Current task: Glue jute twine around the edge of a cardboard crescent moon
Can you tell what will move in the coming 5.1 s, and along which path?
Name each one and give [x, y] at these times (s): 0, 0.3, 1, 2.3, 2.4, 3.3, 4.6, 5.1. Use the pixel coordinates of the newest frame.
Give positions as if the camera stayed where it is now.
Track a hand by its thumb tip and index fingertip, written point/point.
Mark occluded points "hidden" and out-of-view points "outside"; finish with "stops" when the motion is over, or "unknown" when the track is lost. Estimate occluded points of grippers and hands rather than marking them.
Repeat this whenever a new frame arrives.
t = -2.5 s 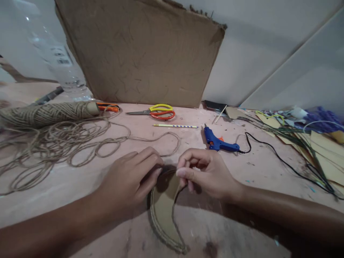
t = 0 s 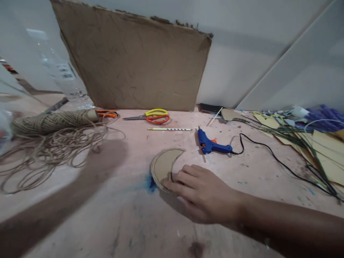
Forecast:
cardboard crescent moon: [162, 166] [154, 160] [171, 163] [168, 161] stops
loose jute twine strand: hidden [132, 138] [158, 152] [161, 164] [161, 165] [161, 161] [161, 169] [156, 169]
right hand: [178, 198]/[163, 186] [173, 186]/[158, 179] [167, 208]/[158, 200] [175, 176]/[168, 181] [178, 172]/[170, 180] [184, 174]/[174, 176] [181, 193]/[186, 201] [181, 191]/[185, 200]

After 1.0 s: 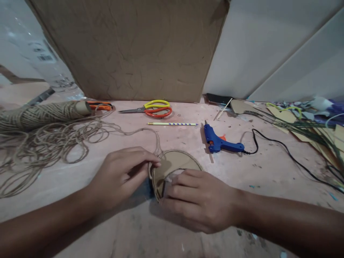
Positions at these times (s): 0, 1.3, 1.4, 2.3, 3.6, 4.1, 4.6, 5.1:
loose jute twine strand: [158, 152] [161, 169] [161, 169] [162, 163] [161, 173] [156, 172] [158, 174] [160, 177]
left hand: [145, 160]/[159, 166] [153, 233]/[178, 213] [148, 174]/[159, 165] [141, 153]/[140, 153] [138, 135]/[132, 140] [133, 132]/[131, 131] unknown
right hand: [169, 216]/[159, 206] [178, 181]/[170, 187] [182, 177]/[172, 187] [189, 179]/[177, 182] [185, 201]/[191, 209] [184, 198]/[189, 207] [179, 204]/[184, 205] [180, 203]/[182, 204]

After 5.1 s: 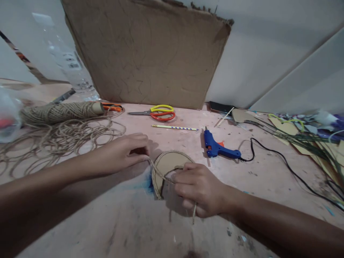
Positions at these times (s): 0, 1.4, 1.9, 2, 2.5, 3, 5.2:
cardboard crescent moon: [168, 162] [168, 162] [168, 162] [168, 162] [172, 159] [137, 180] [137, 180]
loose jute twine strand: [160, 173] [159, 170] [155, 173] [154, 173] [171, 170] [123, 138] [131, 141]
left hand: [151, 156]/[146, 160] [149, 150]/[138, 157] unknown
right hand: [176, 199]/[178, 201] [172, 206]/[180, 203] [170, 209]/[179, 204] [169, 210]/[178, 203] [174, 188]/[165, 185] [201, 131]/[199, 134] unknown

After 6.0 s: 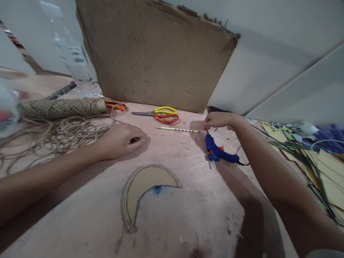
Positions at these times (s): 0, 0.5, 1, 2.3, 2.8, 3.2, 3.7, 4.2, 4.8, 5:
cardboard crescent moon: [141, 181] [141, 181] [141, 181] [141, 181] [141, 181] [141, 181] [141, 181] [141, 181] [147, 180] [158, 166]
loose jute twine strand: [134, 140] [134, 140] [135, 141] [134, 142] [133, 142] [134, 143] [155, 144] [152, 156] [158, 159] [160, 148]
left hand: [143, 140]/[135, 146] [143, 140]/[137, 145] [143, 141]/[138, 146] [143, 141]/[137, 146] [143, 140]/[137, 146] [143, 140]/[138, 146] [156, 144]/[147, 150] [144, 122]/[129, 131] [150, 151]/[147, 154] [150, 148]/[150, 154]
right hand: [200, 131]/[201, 127] [208, 97]/[211, 92] [204, 115]/[207, 111] [197, 135]/[200, 135] unknown

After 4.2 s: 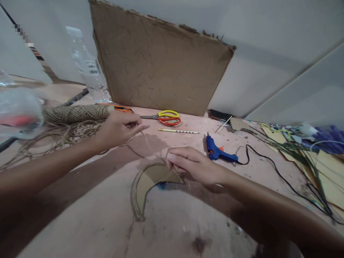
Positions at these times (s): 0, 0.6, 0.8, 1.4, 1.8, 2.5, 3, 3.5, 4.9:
cardboard crescent moon: [148, 178] [153, 177] [163, 164] [173, 162] [175, 164] [176, 169] [176, 169] [176, 169] [178, 166]
loose jute twine strand: [157, 155] [162, 158] [164, 148] [138, 150] [143, 147] [149, 138] stops
blue hot glue gun: [217, 152] [217, 152] [217, 152] [217, 151] [216, 149] [213, 150] [213, 150] [213, 150] [216, 187]
left hand: [150, 125]/[137, 132] [154, 151]/[152, 154] [155, 148]/[155, 153] [165, 170]/[160, 174] [165, 175]/[161, 179] [168, 178]/[162, 184] [168, 180]/[162, 183] [164, 178]/[161, 184] [168, 168]/[166, 168]
right hand: [163, 156]/[172, 170] [171, 173]/[168, 169] [181, 157]/[176, 155] [222, 157]/[219, 149] [219, 147]/[216, 143] [167, 138]/[168, 139] unknown

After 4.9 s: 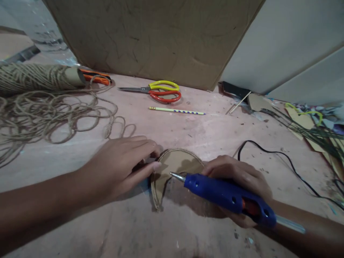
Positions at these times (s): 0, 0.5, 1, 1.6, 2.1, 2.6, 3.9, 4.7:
cardboard crescent moon: [172, 163] [176, 165] [177, 168] stops
blue hot glue gun: [226, 195] [217, 212] [216, 217] [218, 220] [218, 220] [219, 220] [220, 217] [220, 215]
left hand: [158, 163]/[156, 162] [164, 171]/[171, 159] [157, 184]/[173, 164] [159, 186]/[172, 166] [159, 185]/[173, 167] [159, 185]/[174, 167] [160, 188]/[173, 167] [158, 184]/[173, 169]
right hand: [214, 197]/[208, 183] [207, 202]/[203, 199] [204, 212]/[206, 202] [204, 198]/[204, 203] [204, 200]/[204, 204] [202, 195]/[206, 203] [205, 194]/[206, 202] [204, 189]/[205, 199]

